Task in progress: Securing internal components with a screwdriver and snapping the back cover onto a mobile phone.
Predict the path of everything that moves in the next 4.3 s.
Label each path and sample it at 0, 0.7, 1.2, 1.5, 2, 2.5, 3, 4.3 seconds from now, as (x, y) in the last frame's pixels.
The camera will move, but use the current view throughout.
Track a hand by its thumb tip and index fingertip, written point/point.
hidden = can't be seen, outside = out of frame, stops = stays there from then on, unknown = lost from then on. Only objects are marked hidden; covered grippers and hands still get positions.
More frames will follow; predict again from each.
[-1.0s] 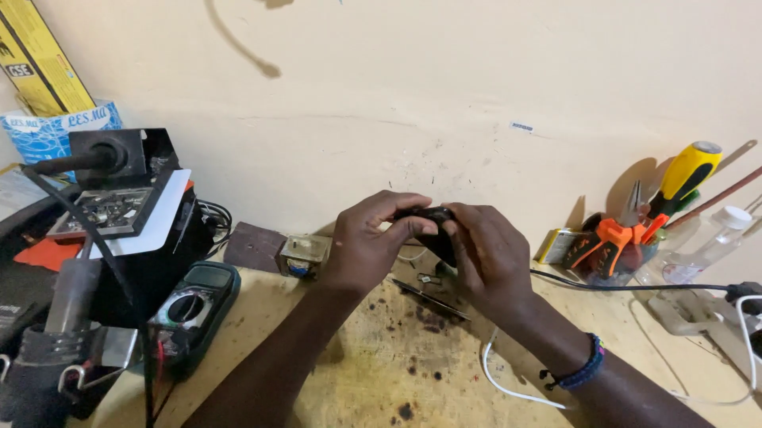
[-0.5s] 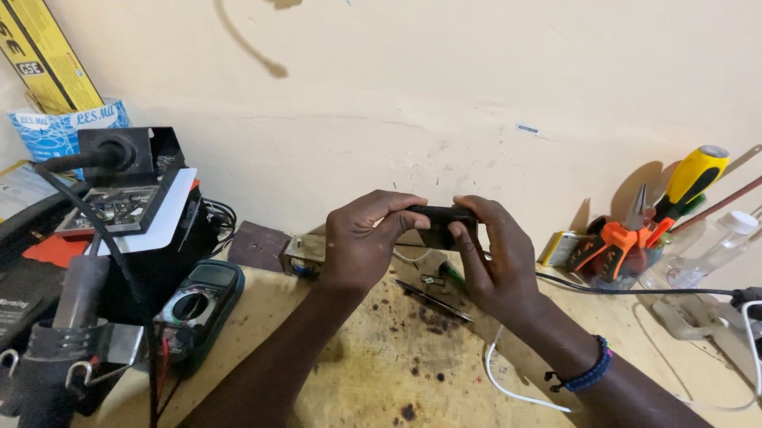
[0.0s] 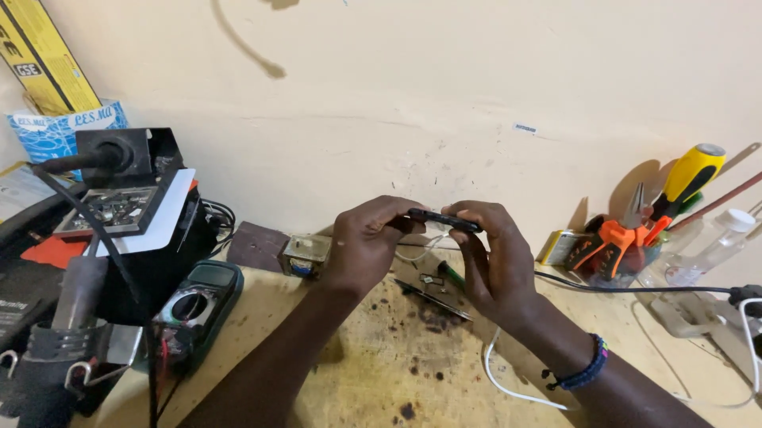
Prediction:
black smartphone: (444, 220) (443, 227) (434, 216) (432, 221) (431, 222) (432, 223) (427, 216) (390, 316)
left hand: (419, 219)/(430, 209) (399, 210)/(420, 195) (398, 203)/(416, 195) (391, 205)/(416, 201) (389, 200)/(415, 198) (389, 199)/(415, 197) (407, 200)/(405, 182) (416, 243)/(418, 243)
right hand: (456, 230)/(462, 212) (448, 238)/(457, 224) (451, 226)/(453, 206) (437, 237)/(445, 215) (437, 238)/(448, 217) (437, 237)/(447, 217) (466, 212)/(457, 197) (429, 246)/(422, 245)

